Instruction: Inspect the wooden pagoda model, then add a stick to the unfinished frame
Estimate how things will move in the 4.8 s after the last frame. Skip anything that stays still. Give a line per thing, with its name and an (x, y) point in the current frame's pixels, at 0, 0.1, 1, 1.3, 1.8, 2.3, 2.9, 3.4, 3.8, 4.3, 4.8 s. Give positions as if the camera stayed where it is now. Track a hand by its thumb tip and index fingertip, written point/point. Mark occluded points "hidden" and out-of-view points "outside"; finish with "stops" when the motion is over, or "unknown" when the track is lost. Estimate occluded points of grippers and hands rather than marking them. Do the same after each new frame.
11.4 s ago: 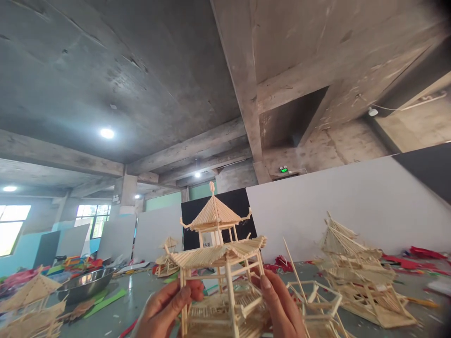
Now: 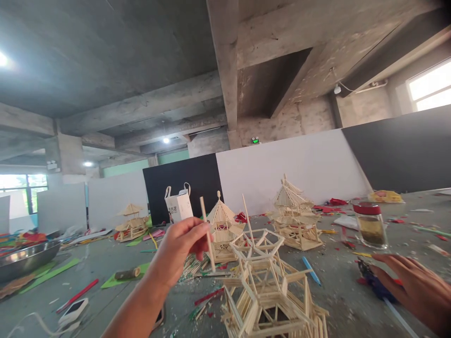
thin wooden stick: (208, 235) (226, 238) (234, 224) (240, 233) (243, 241) stops
left hand: (210, 224)/(209, 236) (227, 222)/(225, 231) (239, 219)/(236, 224) (246, 223)/(240, 229) (250, 235)/(243, 241) (249, 231)/(243, 237) (248, 234)/(243, 239) (248, 235)/(242, 241) stops
right hand: (374, 270)/(370, 259) (373, 271)/(368, 260) (374, 271)/(366, 259) (370, 262)/(361, 250) (375, 271)/(370, 259) (371, 272)/(365, 257) (362, 262)/(353, 246) (371, 273)/(364, 260) unknown

